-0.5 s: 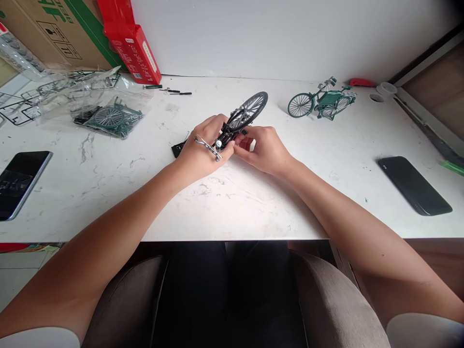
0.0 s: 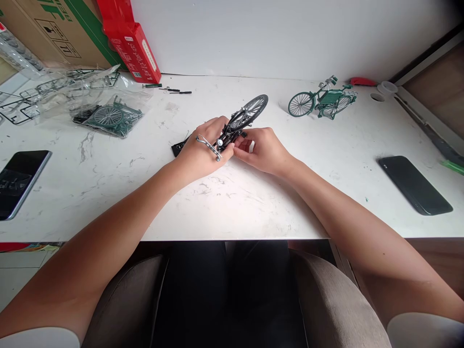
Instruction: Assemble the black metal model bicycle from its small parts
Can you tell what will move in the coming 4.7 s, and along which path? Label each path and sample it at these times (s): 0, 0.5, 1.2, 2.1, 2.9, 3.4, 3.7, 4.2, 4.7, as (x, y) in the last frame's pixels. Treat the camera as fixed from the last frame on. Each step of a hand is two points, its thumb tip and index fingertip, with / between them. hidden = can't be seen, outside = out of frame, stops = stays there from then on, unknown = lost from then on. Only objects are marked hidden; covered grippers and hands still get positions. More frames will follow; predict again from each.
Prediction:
left hand: (230, 145)/(235, 135) (229, 148)/(235, 139) (231, 149)/(236, 138) (230, 150)/(236, 139) (229, 152)/(231, 144) stops

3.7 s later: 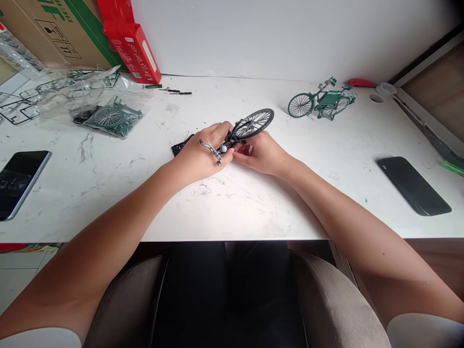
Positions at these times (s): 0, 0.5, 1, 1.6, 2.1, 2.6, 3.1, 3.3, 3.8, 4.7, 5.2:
black model bicycle: (233, 136) (233, 137) (234, 137) (232, 135) (220, 120) (216, 119) (214, 119) (215, 121) (211, 119) (211, 123) (214, 123)
left hand: (228, 152)/(233, 141) (228, 152)/(232, 142) (228, 152)/(232, 143) (229, 149)/(232, 142) (229, 132)/(227, 121) (235, 130)/(228, 113) (233, 126)/(228, 117) (232, 127)/(227, 119) (230, 126)/(223, 116) (229, 128)/(225, 120) (232, 129)/(228, 122)
right hand: (234, 154)/(240, 155) (233, 153)/(240, 155) (232, 155)/(239, 155) (233, 151)/(239, 154) (230, 143)/(234, 140) (235, 130)/(237, 141) (236, 128)/(239, 138) (236, 125)/(243, 142) (234, 129)/(241, 139) (237, 128)/(243, 138) (237, 126)/(246, 140)

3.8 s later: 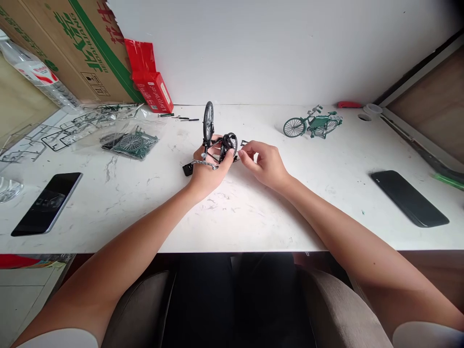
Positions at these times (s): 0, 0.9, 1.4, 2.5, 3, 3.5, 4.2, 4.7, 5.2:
left hand: (233, 150)/(226, 141) (232, 151)/(228, 144) (235, 152)/(231, 145) (232, 151)/(231, 150) (238, 161)/(233, 147) (239, 160)/(230, 143) (241, 163)/(228, 148) (242, 162)/(229, 147) (247, 168)/(233, 143)
right hand: (236, 153)/(242, 159) (239, 151)/(244, 159) (238, 150)/(247, 160) (234, 157)/(240, 151) (238, 154)/(241, 154) (240, 149)/(242, 152) (247, 151)/(244, 154) (242, 149)/(243, 153) (240, 149)/(244, 150)

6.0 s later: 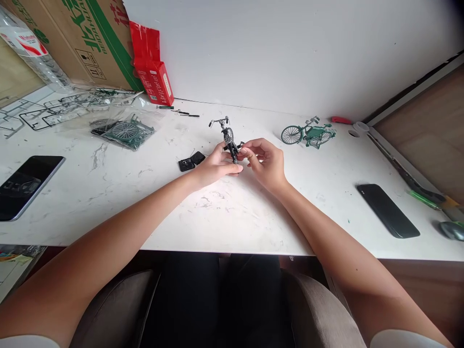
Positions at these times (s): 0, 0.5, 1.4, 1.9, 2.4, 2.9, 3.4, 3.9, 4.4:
left hand: (243, 167)/(238, 149) (242, 164)/(241, 154) (238, 167)/(239, 155) (229, 159)/(230, 163) (226, 153)/(231, 155) (227, 153)/(229, 156) (230, 152)/(231, 156) (236, 164)/(240, 158) (238, 165)/(242, 160)
right hand: (240, 149)/(242, 150) (241, 149)/(241, 148) (238, 150)/(238, 147) (236, 173)/(234, 167) (232, 170)/(233, 166) (231, 166)/(235, 166) (235, 156)/(236, 153) (234, 156)/(238, 148) (231, 156)/(236, 151)

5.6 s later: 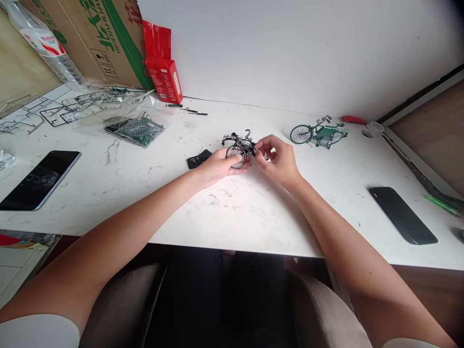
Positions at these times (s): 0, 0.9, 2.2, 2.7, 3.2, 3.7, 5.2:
black model bicycle: (240, 149) (240, 147) (248, 139) (254, 138) stops
left hand: (244, 156)/(250, 153) (240, 150)/(246, 154) (246, 152)/(247, 148) (250, 157)/(250, 147) (253, 153)/(250, 151) stops
right hand: (257, 155)/(256, 151) (254, 157)/(247, 155) (252, 145)/(263, 145) (254, 144)/(259, 138) (258, 142)/(258, 136) (262, 139)/(259, 137) (258, 142)/(259, 141)

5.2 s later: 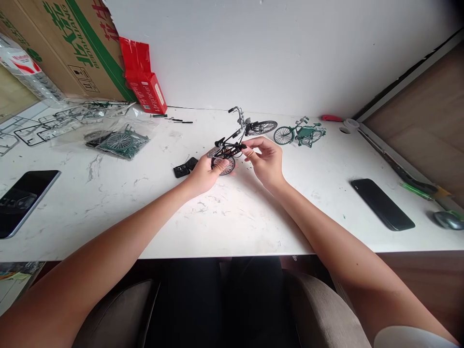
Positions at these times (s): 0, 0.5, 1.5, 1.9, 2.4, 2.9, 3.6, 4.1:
left hand: (234, 157)/(233, 154) (230, 157)/(230, 152) (230, 159)/(231, 154) (230, 155)/(228, 152) (231, 155)/(229, 152) (235, 171)/(227, 149) (233, 166)/(224, 153) (234, 159)/(231, 158)

